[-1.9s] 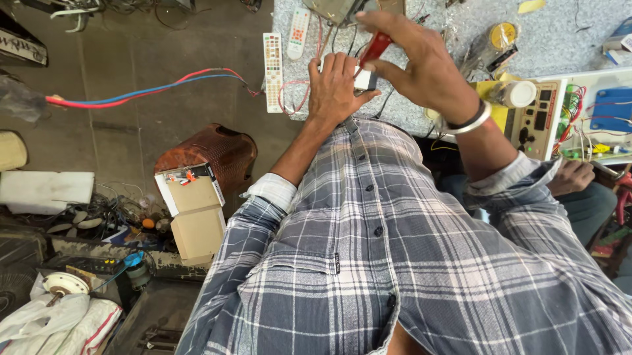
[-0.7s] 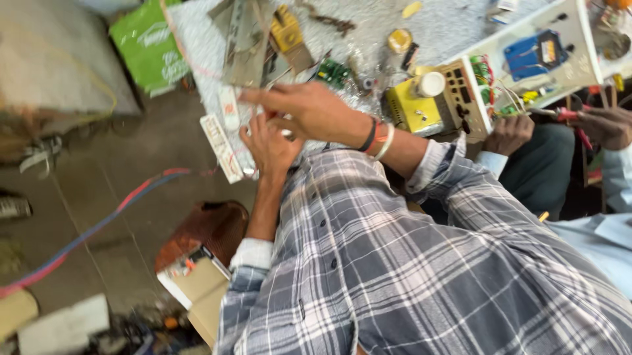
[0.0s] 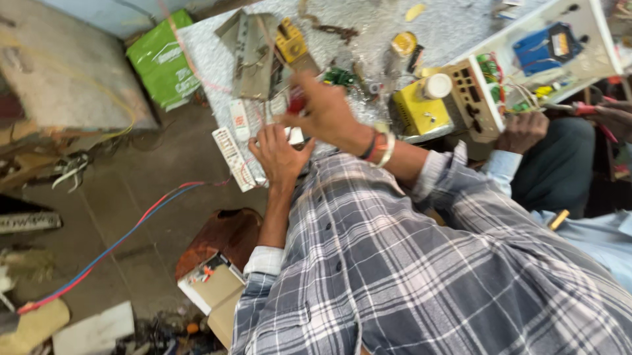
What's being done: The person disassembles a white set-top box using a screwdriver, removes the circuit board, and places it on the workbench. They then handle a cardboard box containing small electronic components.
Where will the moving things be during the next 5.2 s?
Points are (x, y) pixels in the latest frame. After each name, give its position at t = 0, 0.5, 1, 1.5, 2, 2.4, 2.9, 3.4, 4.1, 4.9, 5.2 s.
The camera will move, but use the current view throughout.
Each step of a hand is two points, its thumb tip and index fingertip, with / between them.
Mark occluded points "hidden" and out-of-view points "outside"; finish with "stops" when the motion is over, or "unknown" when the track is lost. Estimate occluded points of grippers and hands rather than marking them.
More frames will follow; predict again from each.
white and yellow set-top box: (290, 136) (271, 142) (276, 133) (298, 130) (296, 135) (296, 136) (298, 133) (299, 130) (271, 110) (281, 100) (290, 94)
red-handled screwdriver: (295, 103) (338, 99) (327, 101) (315, 103) stops
left hand: (314, 138)/(286, 127) (259, 154)/(232, 147) (218, 153)/(231, 132) (273, 146)/(265, 120) (294, 151)/(277, 132) (295, 146)/(277, 134) (297, 143)/(281, 130) (311, 149)/(287, 132) (269, 120)/(226, 107) (204, 309)/(211, 311) (178, 330)/(174, 328)
right hand: (281, 120)/(291, 83) (326, 104)/(326, 82) (311, 138)/(305, 102) (307, 142)/(299, 118) (306, 147)/(295, 125) (302, 144)/(293, 125) (302, 142)/(294, 121) (314, 144)/(304, 125) (275, 119)/(269, 95) (277, 108)/(270, 101) (257, 214)/(256, 215)

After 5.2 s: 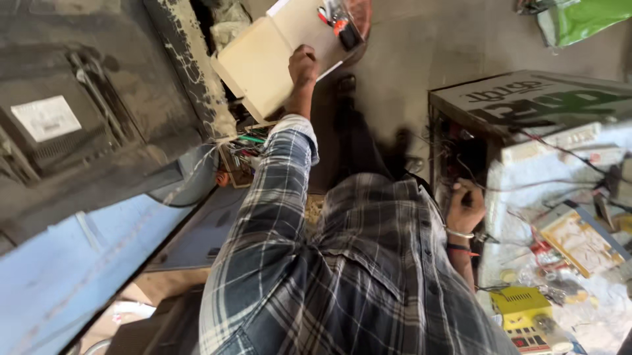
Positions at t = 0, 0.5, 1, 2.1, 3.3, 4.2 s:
plastic-wrapped remote control: (341, 22) (341, 22) (341, 22) (341, 22) outside (321, 34)
left hand: (315, 41)/(318, 35) (305, 6)/outside (297, 9)/(296, 5) (322, 28)/(325, 35) outside outside
right hand: (464, 186)/(461, 182) (437, 149)/(437, 145) (386, 66)/(389, 62) (399, 115)/(402, 111) outside (307, 31)/(299, 13)

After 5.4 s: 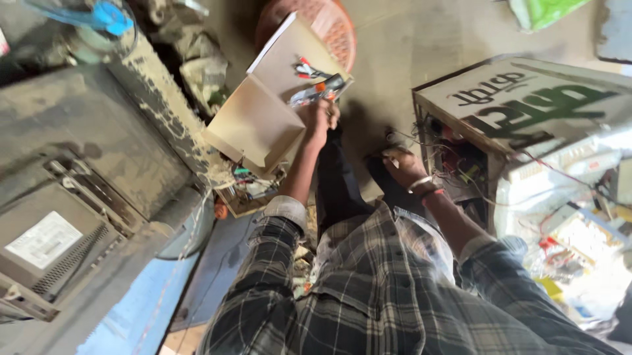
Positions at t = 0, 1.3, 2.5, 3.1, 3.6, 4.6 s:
white and yellow set-top box: (581, 237) (581, 237) (581, 237) (581, 237) (608, 261) (621, 317)
open cardboard box: (278, 97) (280, 70) stops
left hand: (331, 90)/(339, 102) (545, 227)/(532, 227) (569, 262)/(573, 255) (537, 260)/(534, 257) (604, 247)/outside (576, 279)/(604, 276)
right hand: (379, 157)/(378, 146) (458, 278)/(461, 273) (555, 291)/(577, 291) (553, 286)/(561, 287) (557, 282)/(557, 281) (602, 311)/(607, 310)

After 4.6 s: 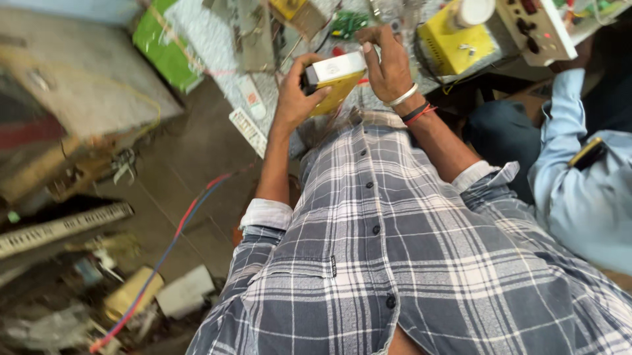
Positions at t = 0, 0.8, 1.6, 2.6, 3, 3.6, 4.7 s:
white and yellow set-top box: (334, 79) (353, 72) (358, 78) (356, 89) (336, 93) (328, 94) (362, 72)
left hand: (332, 89)/(322, 59) (357, 82)/(335, 68) (354, 74)/(339, 72) (341, 79)/(341, 78) (337, 79)/(336, 76) (334, 78)/(329, 75) (346, 61)/(344, 60)
right hand: (367, 44)/(366, 35) (369, 26)/(369, 25) (374, 40)/(375, 39) (360, 92)/(354, 86) (354, 94)/(357, 87) (343, 81)/(347, 75) (371, 65)/(373, 56)

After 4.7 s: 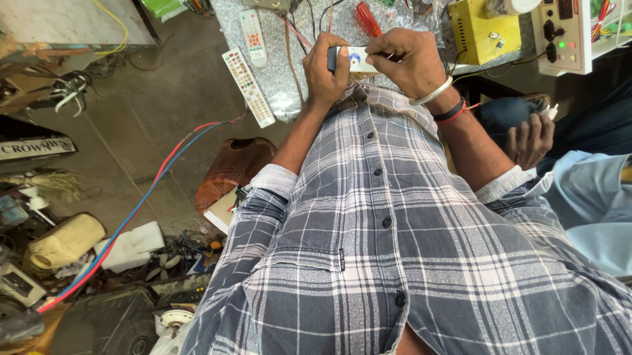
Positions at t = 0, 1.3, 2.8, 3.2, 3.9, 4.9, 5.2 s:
right hand: (369, 60)/(373, 51) (362, 61)/(363, 53) (362, 55)/(359, 47) (363, 58)/(357, 50) (364, 66)/(363, 56) stops

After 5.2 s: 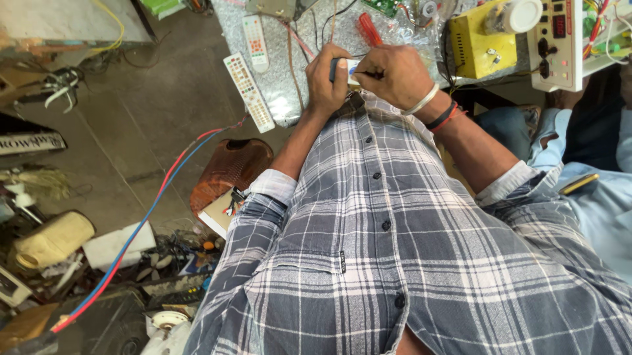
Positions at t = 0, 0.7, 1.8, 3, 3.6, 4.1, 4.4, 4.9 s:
white and yellow set-top box: (354, 72) (356, 78) (358, 64) (356, 64) (335, 71) stops
red-handled screwdriver: (370, 31) (370, 31) (401, 27) (385, 25) (338, 43) (335, 28) (336, 36) (340, 37)
left hand: (343, 60)/(345, 59) (337, 66)/(339, 63) (340, 52)/(342, 51) (340, 53)/(343, 52) (327, 56)/(330, 52) (322, 54)/(322, 52) (322, 55)/(323, 50) (325, 54)/(327, 50)
right hand: (358, 76)/(364, 72) (391, 14)/(399, 19) (371, 55)/(375, 43) (364, 56)/(370, 41) (346, 71)/(345, 57) stops

